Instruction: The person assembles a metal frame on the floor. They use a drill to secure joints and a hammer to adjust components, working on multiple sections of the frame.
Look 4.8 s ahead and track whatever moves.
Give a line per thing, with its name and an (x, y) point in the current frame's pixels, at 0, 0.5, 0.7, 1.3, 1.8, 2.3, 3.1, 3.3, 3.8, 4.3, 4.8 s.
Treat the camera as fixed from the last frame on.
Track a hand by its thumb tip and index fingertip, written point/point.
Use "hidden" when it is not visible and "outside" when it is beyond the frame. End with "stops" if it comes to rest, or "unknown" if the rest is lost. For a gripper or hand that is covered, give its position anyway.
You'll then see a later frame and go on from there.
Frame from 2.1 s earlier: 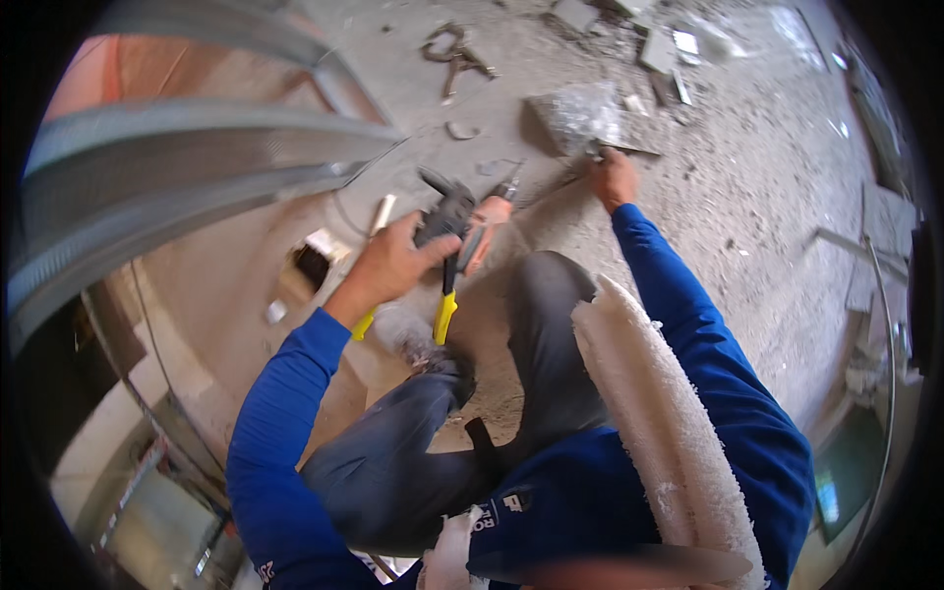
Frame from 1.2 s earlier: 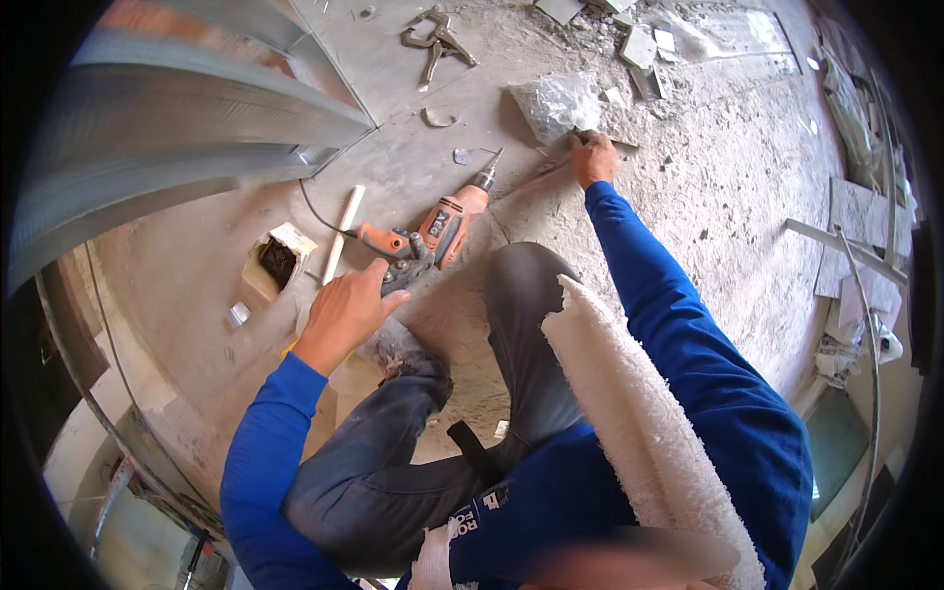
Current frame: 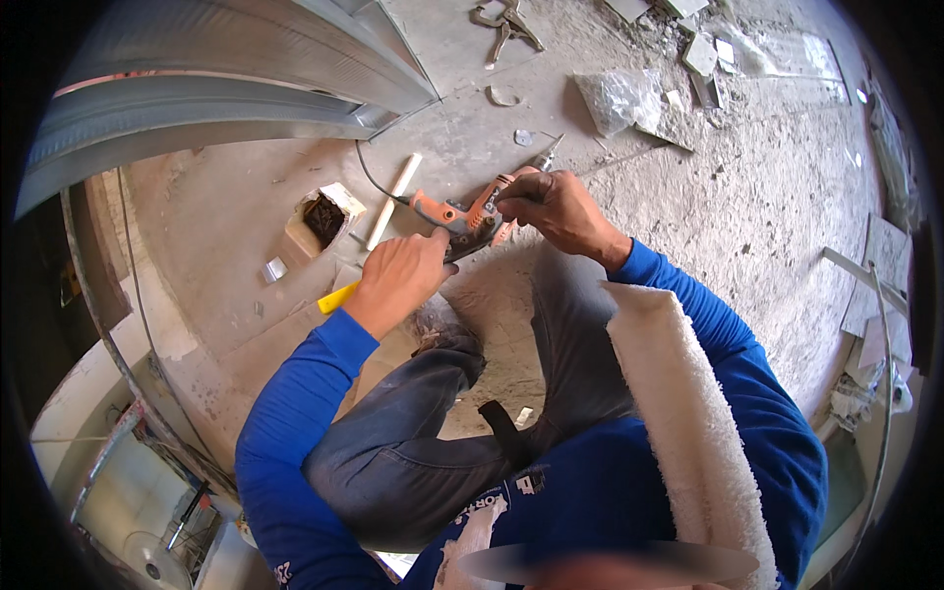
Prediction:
yellow-handled hand riveter: (454, 246) (456, 245) (456, 244) (461, 235) (450, 171) (422, 162) (418, 144) (411, 139) (416, 141) (410, 140) (406, 142)
left hand: (448, 271)/(431, 249) (446, 268)/(434, 246) (446, 266)/(435, 241) (458, 258)/(435, 240) (470, 185)/(442, 181) (387, 175)/(373, 164) (451, 96)/(438, 87) (417, 90)/(405, 93) (417, 137)/(412, 125) (367, 153)/(357, 137) (371, 147)/(355, 139)
right hand: (506, 208)/(502, 203) (511, 210)/(505, 204) (510, 208)/(505, 202) (496, 203)/(492, 196) (479, 156)/(467, 168) (435, 146)/(426, 165) (419, 131)/(404, 148) (410, 131)/(394, 152) (416, 127)/(398, 148) (429, 128)/(417, 149) (390, 129)/(377, 135)

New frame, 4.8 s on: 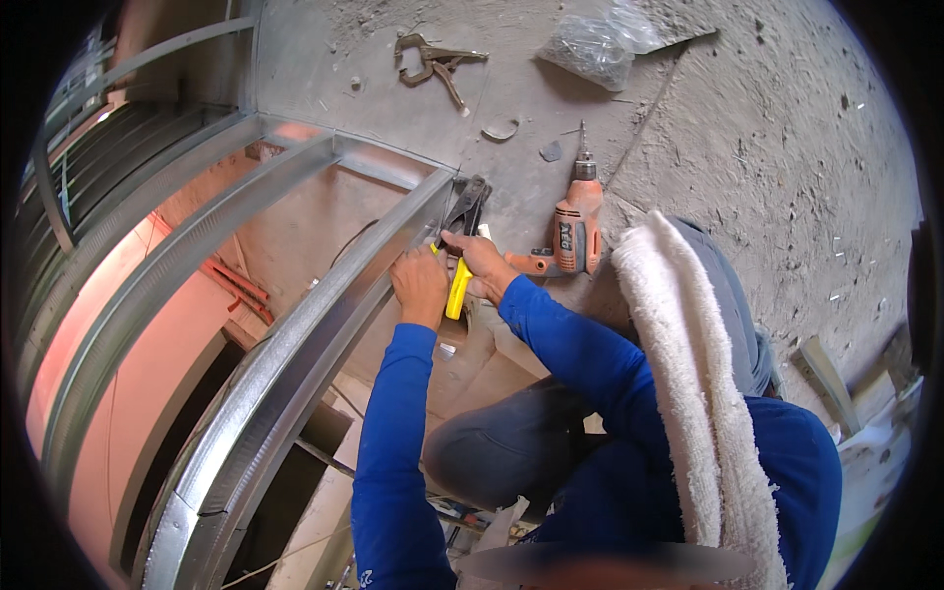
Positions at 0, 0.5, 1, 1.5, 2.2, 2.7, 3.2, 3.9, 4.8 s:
yellow-handled hand riveter: (463, 224) (456, 217) (465, 208) (461, 204) (454, 218) (448, 217) (467, 199) (448, 221) (446, 221)
left hand: (440, 251)/(424, 252) (433, 199)/(423, 197) (444, 207)/(424, 202) (442, 254)/(432, 247) (424, 255)/(409, 266) (419, 203)/(414, 206) (465, 234)/(442, 199) (435, 260)/(420, 255) (424, 250)/(389, 241)
right hand: (441, 228)/(436, 241) (455, 208)/(440, 234) (447, 201)/(433, 238) (445, 208)/(447, 222) (456, 201)/(449, 212) (452, 191)/(437, 220) (452, 183)/(436, 203) (453, 183)/(434, 211) (455, 192)/(442, 208)

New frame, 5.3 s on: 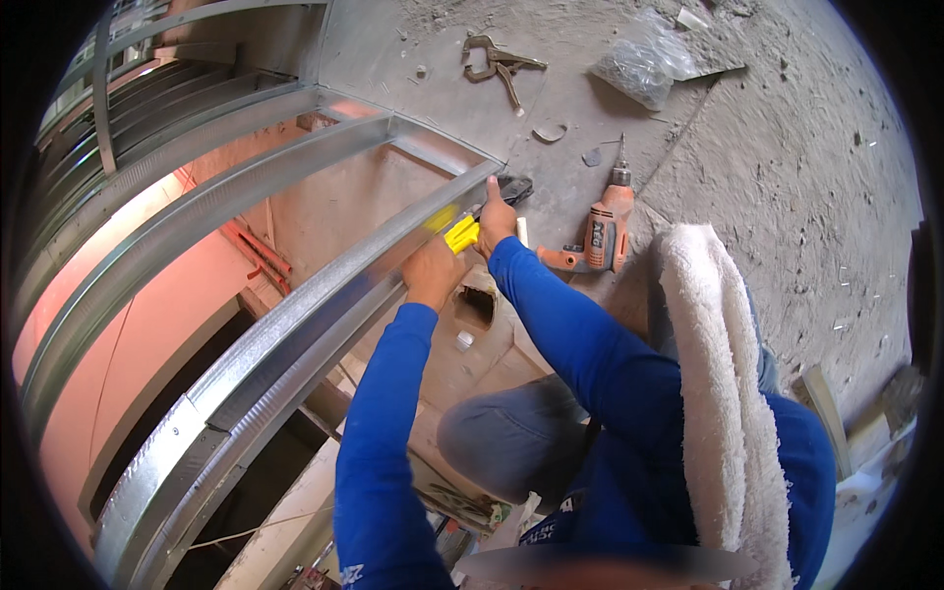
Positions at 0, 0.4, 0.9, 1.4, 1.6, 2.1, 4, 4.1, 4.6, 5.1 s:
yellow-handled hand riveter: (479, 218) (574, 198) (663, 70) (663, 70) (663, 70) (663, 70) (663, 70) (663, 70) (658, 72) (629, 125)
orange corded drill: (606, 232) (606, 232) (600, 223) (581, 129) (573, 115) (555, 111) (590, 263) (582, 272) (580, 253) (537, 303)
left hand: (468, 254)/(443, 252) (589, 272)/(554, 252) (631, 210)/(596, 195) (555, 106)/(571, 116) (535, 103)/(564, 105) (524, 101)/(556, 102) (629, 193)/(597, 184) (624, 209)/(594, 195) (612, 220)/(590, 202) (599, 169)/(582, 165)
right hand: (495, 179)/(478, 200) (557, 213)/(571, 214) (672, 182)/(673, 172) (595, 106)/(601, 109) (589, 87)/(599, 95) (575, 79)/(587, 87) (605, 276)/(608, 279) (602, 293)/(609, 294) (678, 102)/(701, 81) (632, 161)/(646, 161)

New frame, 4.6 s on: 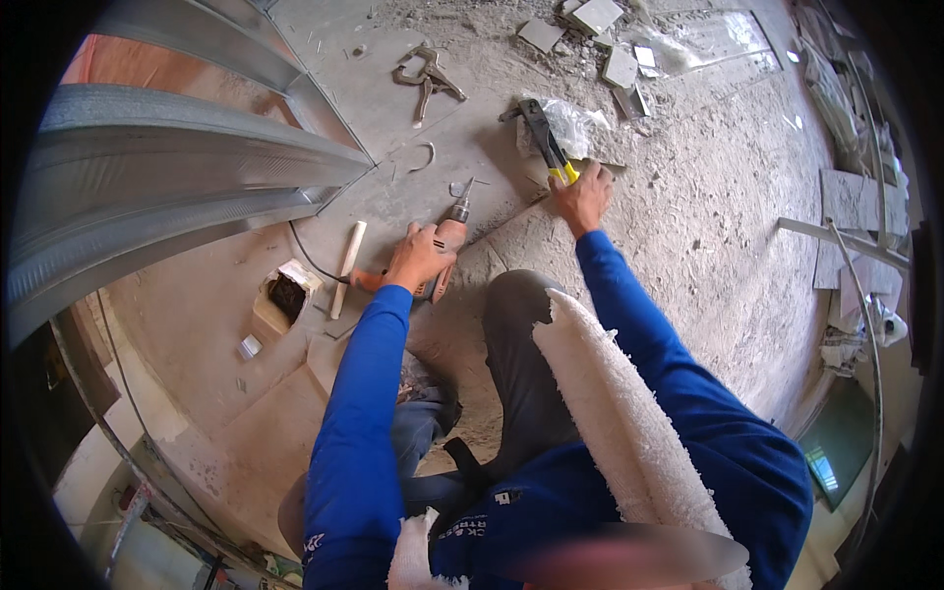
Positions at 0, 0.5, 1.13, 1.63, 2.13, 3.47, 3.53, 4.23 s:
yellow-handled hand riveter: (549, 147) (506, 175) (486, 213) (488, 248) (476, 240) (495, 221) (494, 220) (477, 172)
orange corded drill: (438, 254) (408, 264) stops
left hand: (450, 254)/(432, 233) (469, 196)/(447, 194) (475, 180)/(490, 218) (507, 223)/(493, 232) (504, 223)/(477, 213) (494, 244)/(474, 231) (495, 241)/(474, 229) (486, 160)/(467, 170)
right hand: (555, 173)/(583, 165) (500, 201)/(507, 208) (547, 243)/(539, 254) (574, 136)/(572, 127) (577, 136)/(577, 134) (533, 207)/(533, 200) (531, 205)/(528, 195) (493, 166)/(484, 181)

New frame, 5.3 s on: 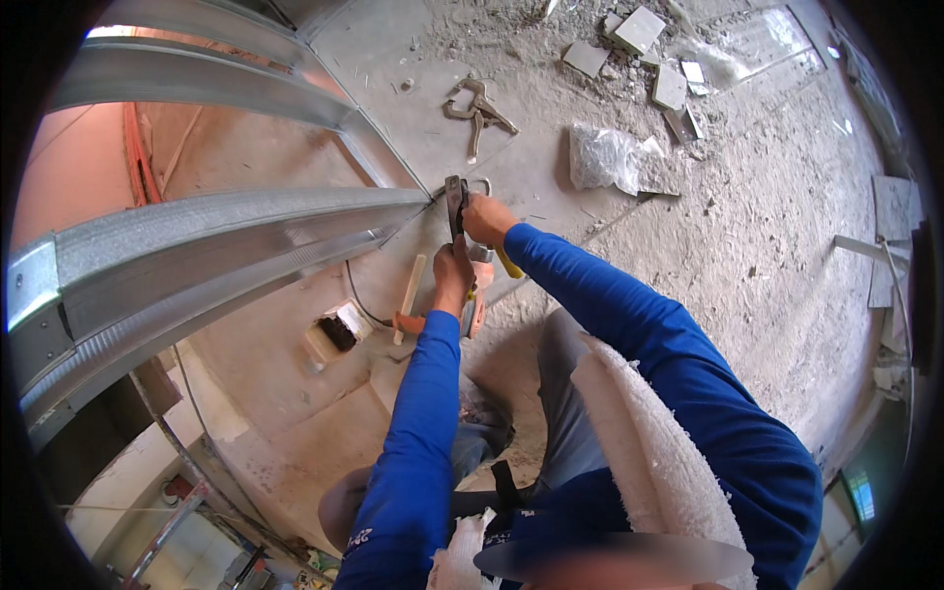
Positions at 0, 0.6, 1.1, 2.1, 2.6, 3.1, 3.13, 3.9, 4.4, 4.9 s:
yellow-handled hand riveter: (462, 229) (455, 228) (468, 224) (462, 230) (458, 233) (460, 221) (461, 223) (454, 241) (455, 235) (514, 214)
left hand: (460, 231)/(469, 251) (459, 238)/(464, 256) (428, 185)/(422, 192) (468, 248)/(464, 269) (475, 271)/(451, 272) (465, 261)/(458, 276) (464, 262)/(460, 277) (452, 259)/(450, 273) (470, 275)/(455, 276) (529, 265)/(510, 259)
right hand: (468, 212)/(472, 214) (452, 214)/(467, 203) (453, 206)/(469, 198) (442, 209)/(464, 228) (430, 216)/(444, 242) (471, 221)/(476, 224) (466, 225)/(472, 227) (443, 237)/(456, 237) (435, 233)/(439, 244) (497, 228)/(508, 233)

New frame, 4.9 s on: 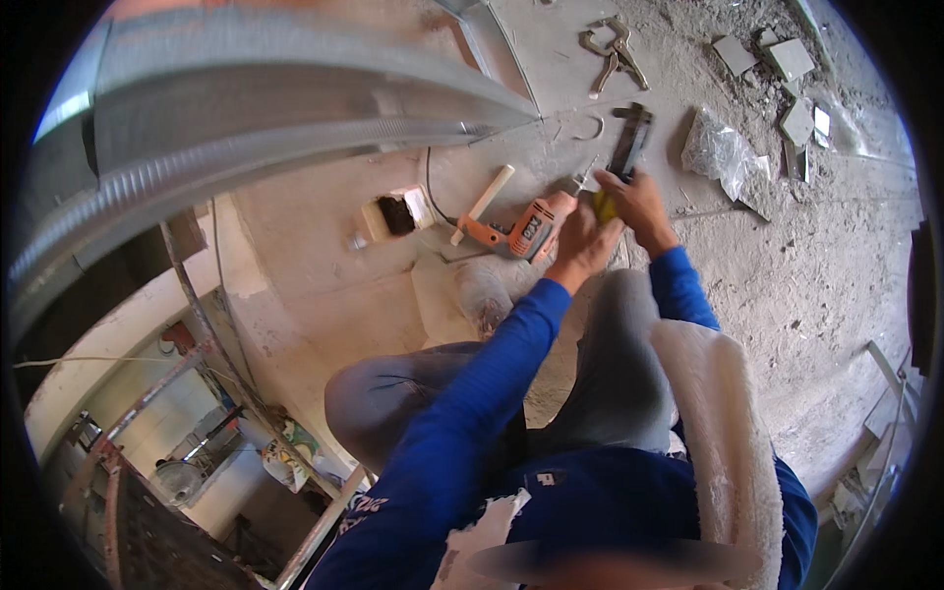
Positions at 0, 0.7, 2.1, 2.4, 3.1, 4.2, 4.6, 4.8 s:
yellow-handled hand riveter: (622, 165) (694, 215) (355, 165) (355, 178) stops
orange corded drill: (531, 230) (531, 230) (526, 233) (456, 225) (379, 156) stops
clear plastic bag of rivets: (718, 152) (718, 152) (718, 152) (718, 152) (718, 152) (613, 52) hidden hidden
small open box of dark screws: (395, 215) (395, 215) (395, 215) (406, 223) (409, 247) stops
left hand: (616, 218)/(599, 204) (654, 232)/(639, 241) (357, 164)/(351, 158) (406, 204)/(400, 194) (389, 231)/(380, 220) (362, 242)/(354, 239) (170, 206)/(146, 222) (174, 159)/(167, 160)
right hand: (600, 170)/(606, 179) (703, 247)/(698, 256) (564, 234)/(538, 203) (489, 249)/(483, 202) (632, 161)/(646, 140) (610, 67)/(611, 62) (656, 220)/(654, 224) (676, 290)/(667, 301)

